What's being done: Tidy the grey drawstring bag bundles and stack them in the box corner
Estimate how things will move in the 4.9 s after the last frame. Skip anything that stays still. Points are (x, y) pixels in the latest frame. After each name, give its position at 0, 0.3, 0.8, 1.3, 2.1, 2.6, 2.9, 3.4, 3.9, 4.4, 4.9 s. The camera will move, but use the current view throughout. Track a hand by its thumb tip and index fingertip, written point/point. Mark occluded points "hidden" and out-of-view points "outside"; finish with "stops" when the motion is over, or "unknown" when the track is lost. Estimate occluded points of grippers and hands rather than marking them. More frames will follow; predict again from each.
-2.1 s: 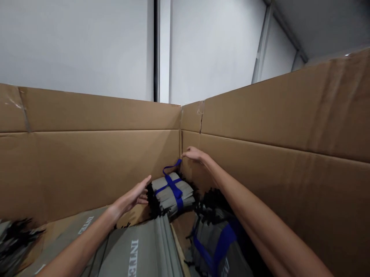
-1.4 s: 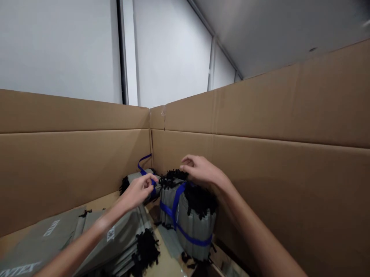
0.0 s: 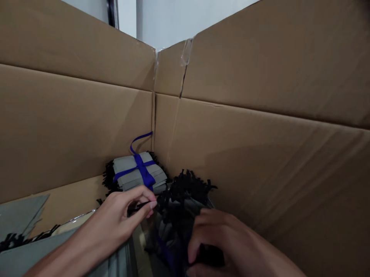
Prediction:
black drawstring cord: (146, 204) (147, 202) (149, 211) (153, 218) (157, 205) (149, 205) (149, 206) (148, 207) (155, 209) (164, 210) (165, 211)
left hand: (155, 203)/(154, 208) (156, 201)/(153, 203) (150, 213)/(147, 216) (158, 233)/(145, 245) (165, 217)/(160, 211) (162, 214)/(158, 207) (159, 217)/(155, 211) (156, 216)/(152, 216) (156, 227)/(157, 215) (171, 218)/(170, 216) (170, 217)/(169, 226)
right hand: (194, 276)/(193, 268) outside/(195, 276) (201, 245)/(197, 244) (164, 226)/(155, 217) (155, 208)/(157, 205) (157, 196)/(159, 196) (170, 213)/(159, 220) (155, 219)/(151, 208) (157, 208)/(156, 206) (162, 212)/(156, 211) (164, 207)/(162, 207)

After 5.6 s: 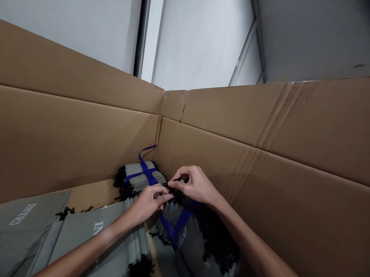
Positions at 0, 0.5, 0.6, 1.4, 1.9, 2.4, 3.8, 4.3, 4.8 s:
left hand: (176, 194)/(171, 202) (174, 193)/(173, 200) (175, 193)/(172, 200) (171, 192)/(170, 196) (171, 190)/(176, 191) (176, 193)/(176, 198) (169, 189)/(169, 194) (170, 188)/(170, 191) (169, 190)/(169, 189)
right hand: (170, 183)/(170, 185) (175, 184)/(175, 181) (177, 186)/(173, 176) (177, 194)/(177, 195) (173, 198)/(173, 207) (175, 189)/(181, 193) (171, 192)/(171, 192) (173, 195)/(169, 194) (174, 196)/(169, 194)

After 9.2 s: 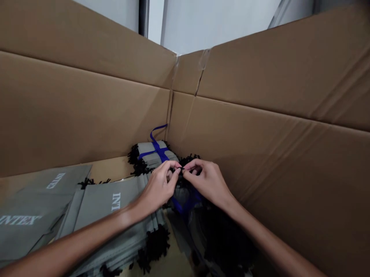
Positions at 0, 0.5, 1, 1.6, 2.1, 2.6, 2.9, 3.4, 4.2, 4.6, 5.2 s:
left hand: (179, 170)/(181, 169) (180, 169)/(182, 168) (182, 170)/(182, 168) (184, 170)/(184, 171) (184, 168)/(183, 170) (185, 169)/(184, 171) (187, 167)/(183, 170) (183, 167)/(182, 169) (182, 172)/(182, 171) stops
right hand: (185, 173)/(183, 172) (186, 169)/(182, 169) (186, 171)/(184, 172) (188, 173)/(187, 173) (187, 171)/(186, 172) (189, 170)/(187, 172) (186, 170)/(186, 168) (185, 170)/(184, 170) (191, 164)/(194, 168) (191, 175)/(188, 171) (187, 173)/(187, 170)

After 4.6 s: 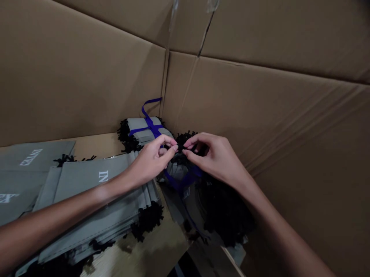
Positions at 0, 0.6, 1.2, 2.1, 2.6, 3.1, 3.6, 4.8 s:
left hand: (177, 147)/(176, 147) (177, 146)/(175, 147) (177, 147)/(176, 148) (186, 146)/(184, 149) (184, 150)/(179, 148) (184, 151)/(179, 148) (183, 153)/(181, 149) (182, 152)/(178, 157)

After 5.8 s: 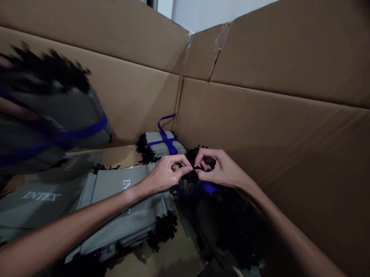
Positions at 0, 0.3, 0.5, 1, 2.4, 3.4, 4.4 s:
right hand: (200, 172)/(200, 169) (197, 170)/(196, 169) (198, 171)/(194, 170) (198, 171)/(195, 170) (201, 162)/(202, 170) (199, 175)/(198, 170) (199, 164)/(201, 174)

